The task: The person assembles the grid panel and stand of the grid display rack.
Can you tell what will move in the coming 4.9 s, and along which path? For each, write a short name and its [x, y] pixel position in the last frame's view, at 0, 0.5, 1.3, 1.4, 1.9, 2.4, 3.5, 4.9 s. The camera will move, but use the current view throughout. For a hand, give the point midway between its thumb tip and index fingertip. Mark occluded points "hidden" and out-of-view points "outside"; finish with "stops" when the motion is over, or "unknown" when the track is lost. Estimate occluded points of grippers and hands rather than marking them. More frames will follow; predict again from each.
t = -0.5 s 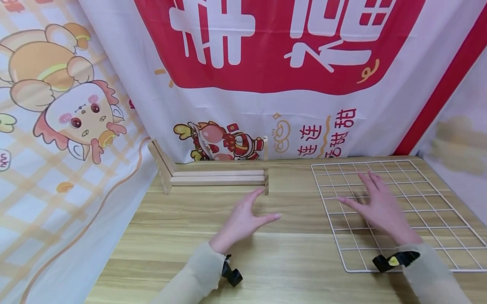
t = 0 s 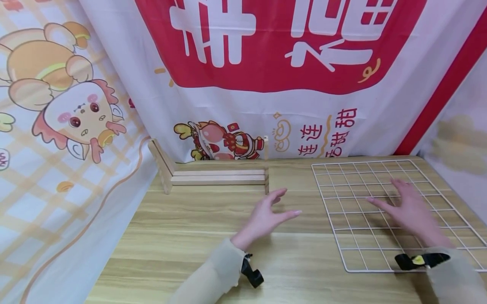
white wire grid panel: [387, 207] [387, 207] [385, 205] [385, 205] [383, 206] [377, 207] [367, 203] [364, 198]
left hand: [288, 198] [309, 204] [323, 209] [324, 209] [323, 210] [317, 209] [305, 204] [296, 198]
right hand: [378, 188] [415, 190] [437, 194] [436, 194] [434, 195] [426, 199] [426, 201] [428, 193]

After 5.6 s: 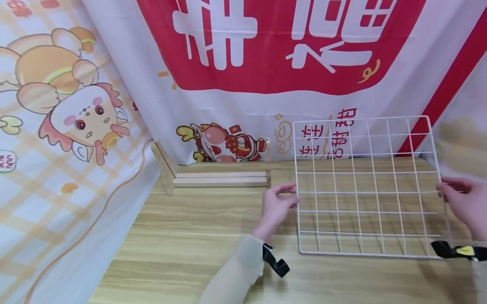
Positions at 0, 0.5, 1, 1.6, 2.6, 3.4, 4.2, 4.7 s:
white wire grid panel: [367, 192] [371, 183] [371, 179] stops
left hand: [295, 191] [294, 186] [293, 184] stops
right hand: [436, 182] [446, 173] [453, 168] [449, 166] [465, 155] [430, 153] [414, 148] [412, 149]

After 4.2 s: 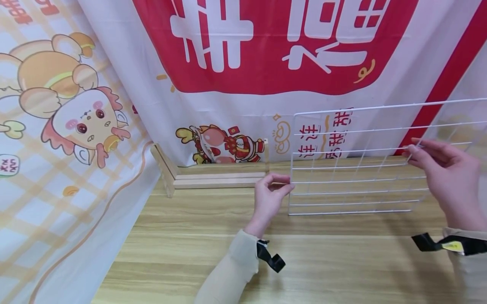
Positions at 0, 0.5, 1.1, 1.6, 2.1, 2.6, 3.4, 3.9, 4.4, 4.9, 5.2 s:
left hand: [288, 181] [288, 181] [286, 180] [275, 180] [264, 183] [253, 187] [232, 185] [213, 185] [193, 185] [169, 180] [157, 175]

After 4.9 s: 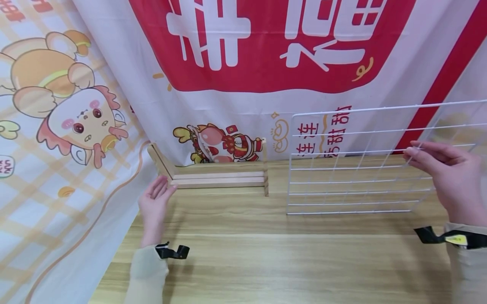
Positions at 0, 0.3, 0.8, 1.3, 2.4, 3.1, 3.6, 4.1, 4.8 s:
white wire grid panel: [364, 174] [364, 174] [364, 175] [364, 175] [363, 174] [365, 184] [365, 188] stops
wooden rack stand: [218, 180] [218, 180] [218, 180] [218, 180] [232, 183] [233, 183] [234, 183] [249, 183] [270, 184]
left hand: [167, 180] [155, 175] [151, 161] [153, 156] [169, 162] [169, 161] [172, 160] [185, 157] [209, 156]
right hand: [408, 148] [409, 148] [408, 148] [407, 148] [408, 147] [407, 154] [408, 158] stops

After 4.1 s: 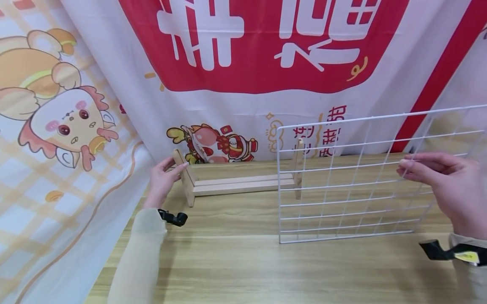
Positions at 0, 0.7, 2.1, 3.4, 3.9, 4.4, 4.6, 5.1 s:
white wire grid panel: [361, 191] [360, 191] [360, 191] [360, 191] [359, 190] [360, 190] [360, 190] [350, 182]
wooden rack stand: [243, 184] [265, 186] [290, 189] stops
left hand: [179, 159] [203, 157] [226, 160] stops
right hand: [403, 160] [402, 160] [403, 161] [402, 158] [399, 159] [401, 159] [401, 159] [387, 151]

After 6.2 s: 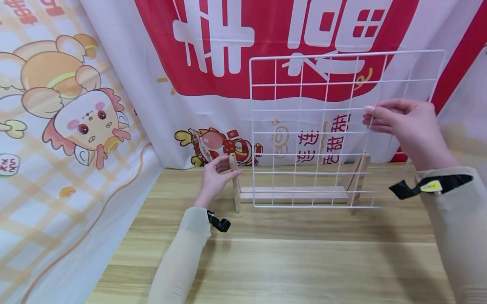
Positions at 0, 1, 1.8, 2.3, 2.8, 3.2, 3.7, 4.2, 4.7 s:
white wire grid panel: [333, 141] [315, 115] [308, 89] [302, 91] [304, 88] [304, 88] [302, 91] [300, 101] [298, 107]
right hand: [366, 107] [351, 68] [357, 32] [349, 38] [347, 39] [348, 40] [342, 46] [337, 55] [332, 63]

